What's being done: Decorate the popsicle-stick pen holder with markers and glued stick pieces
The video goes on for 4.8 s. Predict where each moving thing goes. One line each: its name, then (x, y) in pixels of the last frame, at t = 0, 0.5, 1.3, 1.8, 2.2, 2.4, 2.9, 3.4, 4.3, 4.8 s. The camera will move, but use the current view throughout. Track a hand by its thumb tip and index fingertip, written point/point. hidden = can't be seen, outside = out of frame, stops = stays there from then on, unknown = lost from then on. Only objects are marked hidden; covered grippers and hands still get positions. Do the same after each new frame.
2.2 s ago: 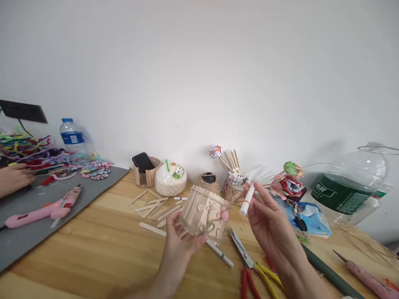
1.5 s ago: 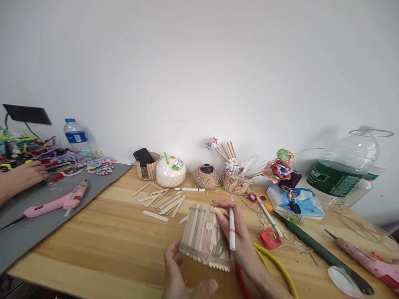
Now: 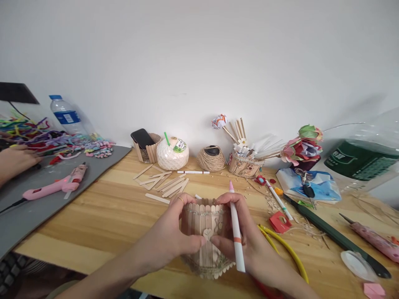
popsicle-stick pen holder: (206, 238) (204, 225) (202, 214) (201, 215) (203, 216) (206, 217) (211, 214) stops
white marker with pink tip: (236, 228) (229, 214) (222, 200) (223, 202) (223, 202) (239, 198) (256, 191) (264, 201) (266, 203) (267, 203)
left hand: (205, 239)/(200, 211) (203, 238)/(196, 206) (202, 213)/(198, 194) (203, 214)/(198, 196) (203, 221)/(198, 197) (203, 226)/(199, 199) (213, 218)/(203, 203) (213, 214)/(213, 200) stops
right hand: (214, 236)/(217, 207) (213, 232)/(210, 194) (204, 210)/(209, 185) (204, 211)/(209, 188) (203, 214)/(211, 190) (217, 204)/(222, 177) (229, 187)/(228, 201) (219, 191)/(232, 206) (214, 194)/(227, 208) (215, 193)/(228, 207)

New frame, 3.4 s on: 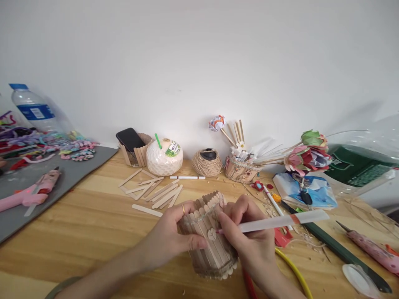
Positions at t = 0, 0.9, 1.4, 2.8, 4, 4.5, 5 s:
popsicle-stick pen holder: (209, 236) (207, 236) (208, 235) (175, 190) (202, 214) stops
white marker with pink tip: (273, 223) (278, 227) (278, 226) (240, 212) (237, 208) stops
left hand: (214, 243)/(211, 218) (215, 241)/(209, 220) (215, 241)/(209, 220) (169, 195)/(166, 178) outside outside outside
right hand: (219, 210)/(235, 229) (213, 214)/(229, 232) (215, 212)/(231, 230) (215, 231)/(216, 230) unknown

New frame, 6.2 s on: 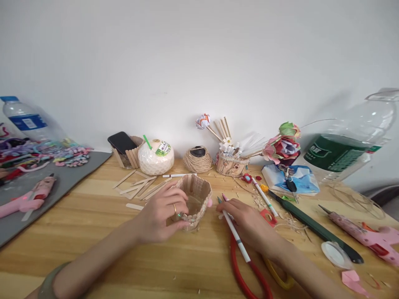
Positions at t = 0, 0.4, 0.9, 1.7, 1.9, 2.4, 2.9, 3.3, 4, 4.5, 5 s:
popsicle-stick pen holder: (193, 201) (191, 200) (188, 209) (181, 213) stops
white marker with green tip: (235, 233) (234, 231) (254, 191) (225, 204) (226, 205) (226, 204) (226, 204) (225, 205) stops
left hand: (188, 219)/(187, 217) (187, 219)/(186, 218) (178, 199)/(178, 199) (176, 199)/(177, 202) (176, 199)/(177, 202) (176, 199)/(176, 204) (176, 200)/(175, 205) (176, 201)/(175, 205) (176, 201)/(173, 205) (176, 201)/(176, 203) (175, 200)/(176, 203)
right hand: (226, 214)/(216, 214) (223, 214)/(216, 210) (218, 197)/(216, 206) (185, 195)/(200, 208) (185, 195)/(200, 210) (185, 195)/(201, 211) (185, 195)/(199, 209) (184, 197)/(198, 210) stops

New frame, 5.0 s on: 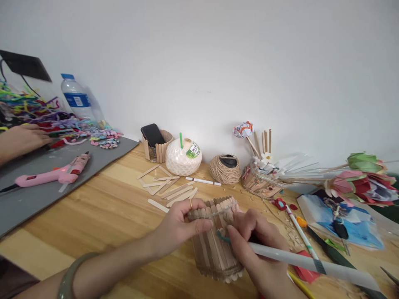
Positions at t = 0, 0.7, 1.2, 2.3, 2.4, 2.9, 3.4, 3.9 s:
left hand: (215, 222)/(209, 221) (217, 223)/(208, 223) (217, 223)/(203, 226) stops

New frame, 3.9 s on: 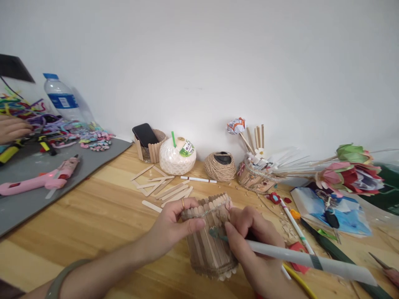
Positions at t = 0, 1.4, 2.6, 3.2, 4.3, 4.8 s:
popsicle-stick pen holder: (210, 236) (210, 236) (211, 228) (209, 220) (218, 234) (218, 234)
white marker with green tip: (293, 257) (292, 259) (339, 236) (286, 260) hidden hidden
left hand: (208, 220)/(198, 224) (209, 220)/(198, 223) (204, 214)/(200, 214) (203, 226)/(210, 212) outside unknown
right hand: (227, 218)/(244, 243) (226, 217)/(240, 242) (268, 194)/(272, 210) (262, 242)/(251, 235) unknown

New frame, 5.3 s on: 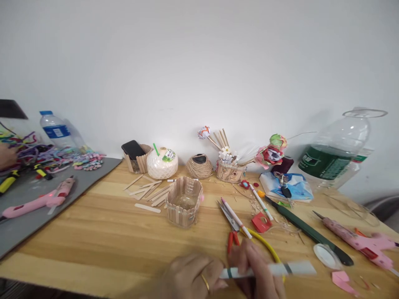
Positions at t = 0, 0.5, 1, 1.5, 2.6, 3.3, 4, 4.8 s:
popsicle-stick pen holder: (185, 201) (183, 201) (190, 208) (194, 212) (190, 208) (181, 206) (187, 198) (192, 203)
white marker with pink tip: (236, 218) (236, 218) (236, 218) (236, 218) (236, 218) (240, 221) (243, 181) (219, 176)
white marker with green tip: (261, 229) (252, 211) (238, 201) (222, 185) (218, 182) stops
white marker cap: (236, 214) (243, 190) (232, 184) (223, 179) (220, 180) stops
left hand: (227, 291)/(220, 275) (179, 216)/(187, 211) (209, 244)/(204, 247) (215, 249)/(207, 255) (177, 198)/(176, 194) (165, 196)/(169, 192) (183, 188)/(184, 193) (186, 190)/(180, 203)

